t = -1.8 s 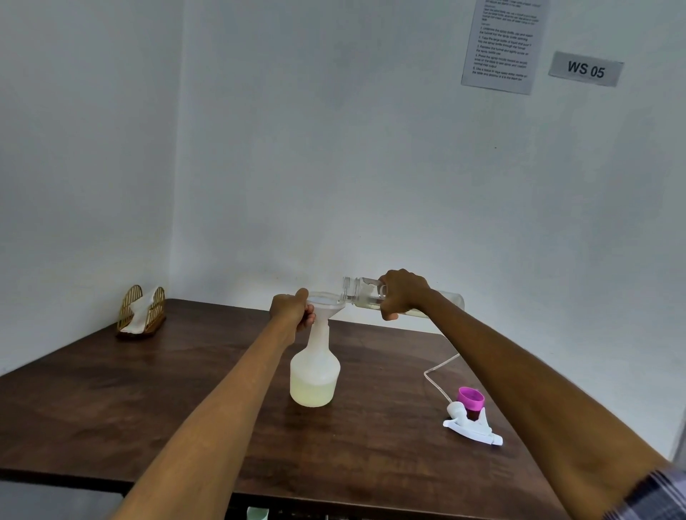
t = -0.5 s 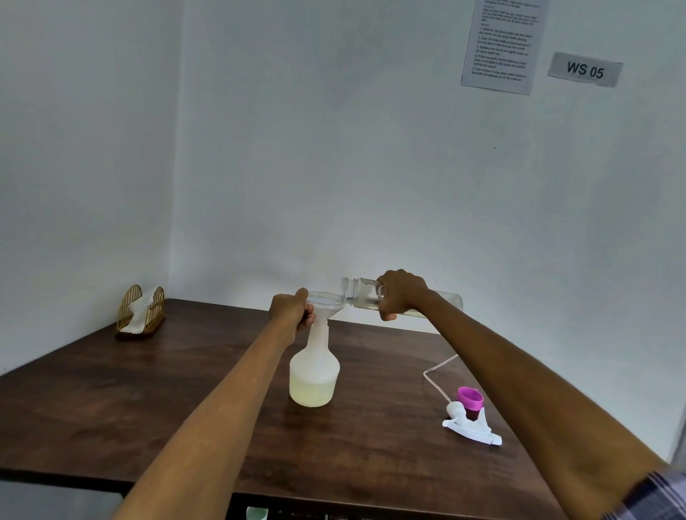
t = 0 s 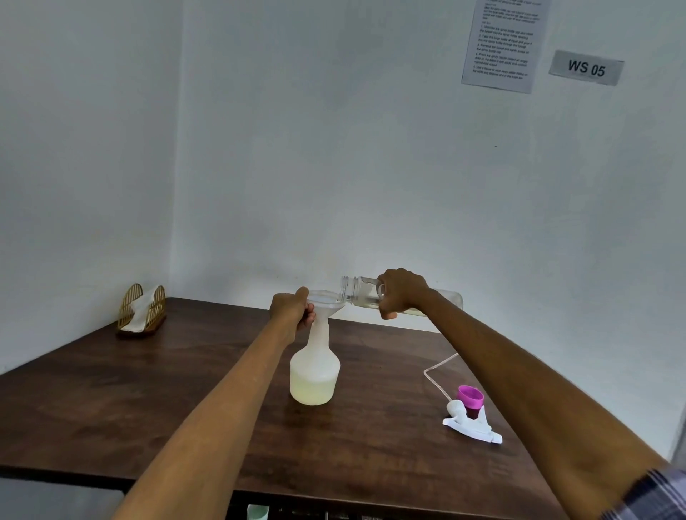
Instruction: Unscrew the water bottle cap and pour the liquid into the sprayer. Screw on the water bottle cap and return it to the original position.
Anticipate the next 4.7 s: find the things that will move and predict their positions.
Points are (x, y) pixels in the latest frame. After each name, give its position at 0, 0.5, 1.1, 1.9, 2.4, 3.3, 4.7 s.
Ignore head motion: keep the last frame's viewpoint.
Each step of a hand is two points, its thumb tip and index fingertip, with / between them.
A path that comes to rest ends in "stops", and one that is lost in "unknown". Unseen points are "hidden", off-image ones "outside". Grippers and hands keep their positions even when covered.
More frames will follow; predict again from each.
clear water bottle: (402, 296) (395, 314) (387, 346) (286, 364) (238, 342) (240, 334) (240, 332)
left hand: (302, 296)/(308, 304) (304, 295)/(310, 304) (301, 290)/(306, 307) (250, 365)/(249, 367) (249, 371)/(231, 347) (237, 385)/(237, 365) (253, 365)/(230, 357)
right hand: (391, 318)/(384, 300) (376, 329)/(381, 313) (369, 336)/(372, 339) (264, 356)/(269, 355) (212, 335)/(235, 326) (280, 394)/(286, 397) (464, 392)/(470, 385)

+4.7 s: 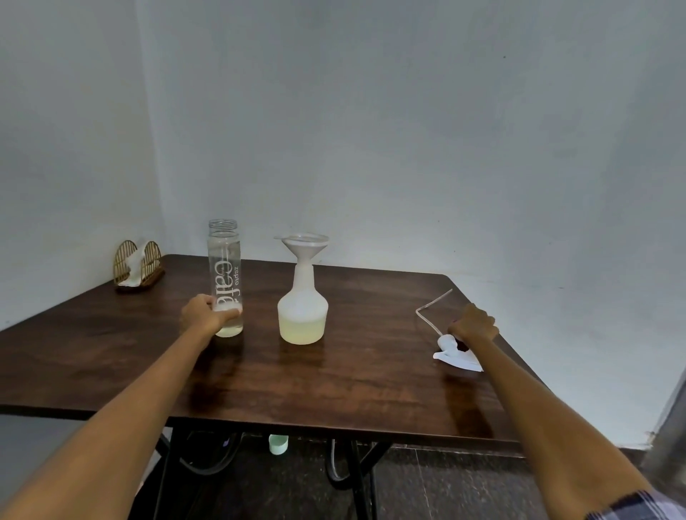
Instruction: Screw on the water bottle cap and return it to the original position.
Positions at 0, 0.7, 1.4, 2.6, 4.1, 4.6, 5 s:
purple bottle cap: hidden (314, 223) (237, 203) (209, 222) (209, 222) (208, 211) (209, 221)
left hand: (241, 310)/(219, 304) (223, 305)/(204, 286) (239, 255)/(223, 246) (239, 258)/(229, 254) stops
right hand: (459, 328)/(466, 320) (303, 236)/(325, 207) (239, 226)/(245, 187) (233, 234)/(214, 223) (215, 234)/(227, 227) (233, 223)/(213, 211) (227, 231)/(218, 220)

